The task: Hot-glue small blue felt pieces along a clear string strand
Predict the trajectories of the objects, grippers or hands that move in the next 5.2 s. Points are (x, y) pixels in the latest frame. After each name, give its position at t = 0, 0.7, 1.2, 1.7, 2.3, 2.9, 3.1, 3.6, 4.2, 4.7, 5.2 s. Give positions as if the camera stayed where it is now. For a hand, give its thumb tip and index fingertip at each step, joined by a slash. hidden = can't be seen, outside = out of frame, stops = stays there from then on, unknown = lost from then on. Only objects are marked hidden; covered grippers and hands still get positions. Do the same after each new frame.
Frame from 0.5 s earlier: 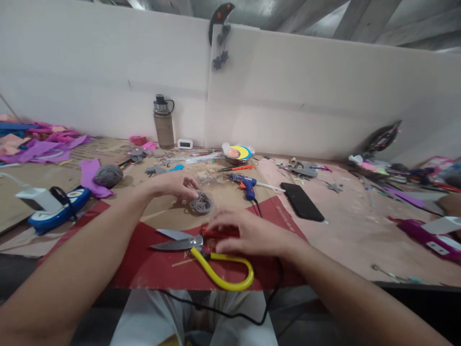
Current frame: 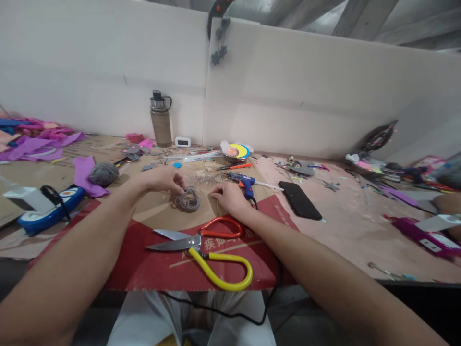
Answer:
clear string strand: (205, 176) (203, 177) (200, 178) (199, 178) (198, 176) (197, 178) (195, 179) (191, 182) (198, 179) (199, 178) (197, 182)
left hand: (181, 193)/(182, 192) (188, 182)/(182, 185) (190, 179)/(184, 182) (190, 181)/(184, 183) (188, 181)/(183, 183) (189, 180)/(182, 184) (186, 181)/(183, 184) (185, 180)/(183, 181) (183, 191)/(182, 193) (188, 172)/(184, 176) (189, 194)/(189, 195)
right hand: (212, 195)/(210, 197) (218, 179)/(215, 179) (210, 175)/(210, 174) (212, 169)/(210, 170) (205, 166)/(209, 169) (212, 223)/(207, 232) (207, 180)/(202, 181) (200, 175)/(200, 178) (206, 173)/(207, 178) (214, 180)/(206, 183) (205, 189)/(199, 191)

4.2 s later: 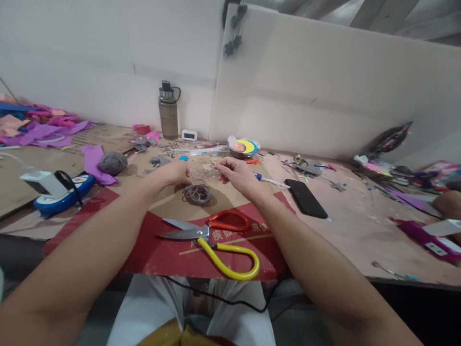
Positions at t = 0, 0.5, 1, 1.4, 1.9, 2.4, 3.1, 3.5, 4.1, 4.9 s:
clear string strand: (206, 171) (207, 171) (203, 174) (204, 174) (206, 171) (206, 171) (207, 169) (209, 169) (216, 163) (213, 167)
blue hot glue gun: (257, 177) (257, 177) (257, 177) (257, 177) (257, 177) (257, 177) (257, 177) (257, 177) (257, 177) (250, 163)
left hand: (190, 183)/(188, 185) (195, 164)/(191, 168) (196, 186)/(195, 187) (198, 183)/(194, 187) (206, 183)/(200, 187) (197, 157)/(196, 164) (171, 127)/(175, 130) (193, 137)/(196, 142) (219, 162)/(215, 172) (204, 159)/(205, 163)
right hand: (214, 166)/(214, 170) (221, 173)/(213, 176) (211, 182)/(205, 184) (214, 181)/(205, 178) (209, 176)/(206, 177) (209, 176)/(204, 174) (206, 181)/(198, 184) (222, 163)/(215, 154) (218, 159)/(213, 158) unknown

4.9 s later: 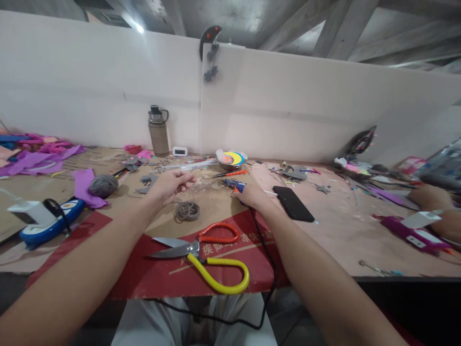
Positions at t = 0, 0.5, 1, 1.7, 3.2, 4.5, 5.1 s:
clear string strand: (202, 183) (202, 182) (201, 183) (200, 183) (201, 184) (208, 184) (211, 186)
blue hot glue gun: (236, 176) (232, 168) (223, 167) (222, 168) (232, 168) (245, 187) (245, 187)
left hand: (194, 176)/(195, 179) (191, 174)/(191, 179) (189, 173)/(186, 178) (190, 173)/(186, 179) (196, 173)/(193, 178) (209, 184)/(205, 191) (212, 187)/(207, 194)

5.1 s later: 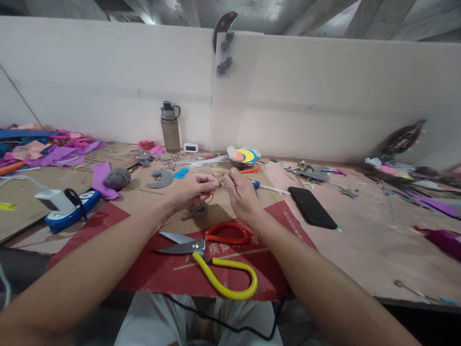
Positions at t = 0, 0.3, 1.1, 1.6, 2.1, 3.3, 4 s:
scissors with yellow and red handles: (204, 251) (204, 251) (204, 251) (204, 251) (204, 251) (233, 189) (221, 191)
clear string strand: (220, 183) (220, 184) (220, 182) (217, 180) (218, 180) (207, 179) (203, 180)
left hand: (220, 184)/(215, 190) (222, 186)/(214, 195) (222, 188)/(214, 195) (218, 179)/(214, 188) (218, 178)/(216, 185) (193, 158)/(191, 162) (200, 164)/(192, 171)
right hand: (224, 176)/(229, 186) (223, 176)/(231, 190) (223, 174)/(231, 187) (222, 174)/(219, 172) (223, 175)/(223, 175) (232, 224)/(219, 197) (212, 195)/(213, 197)

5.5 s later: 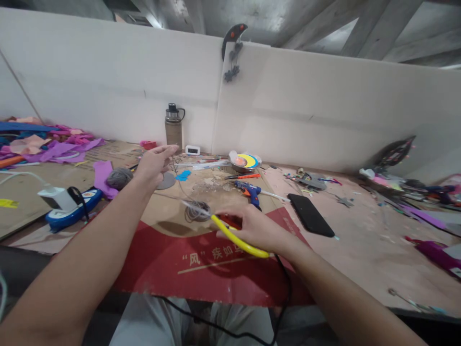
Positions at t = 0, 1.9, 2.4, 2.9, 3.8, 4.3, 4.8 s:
scissors with yellow and red handles: (217, 219) (212, 242) stops
small blue felt piece: hidden hidden (197, 158) (211, 169) (216, 178) stops
right hand: (221, 230)/(210, 218) (215, 179)/(214, 184) (217, 173)/(216, 178) (222, 169)/(220, 171) (222, 174)/(220, 175) stops

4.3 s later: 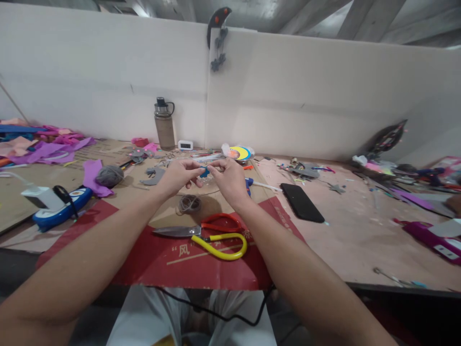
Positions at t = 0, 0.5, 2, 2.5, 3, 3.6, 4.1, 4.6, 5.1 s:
blue hot glue gun: (248, 184) (248, 184) (248, 184) (238, 181) (232, 173) (221, 159) stops
small blue felt piece: (205, 172) (205, 173) (166, 146) (185, 152) (187, 156) (190, 161) stops
left hand: (208, 171)/(205, 173) (210, 171)/(208, 172) (164, 142)/(165, 144) (184, 148)/(185, 151) (190, 156)/(188, 156) (191, 159)/(189, 160) stops
right hand: (209, 166)/(208, 166) (211, 166)/(209, 167) (198, 197)/(202, 205) (239, 188)/(238, 186) unknown

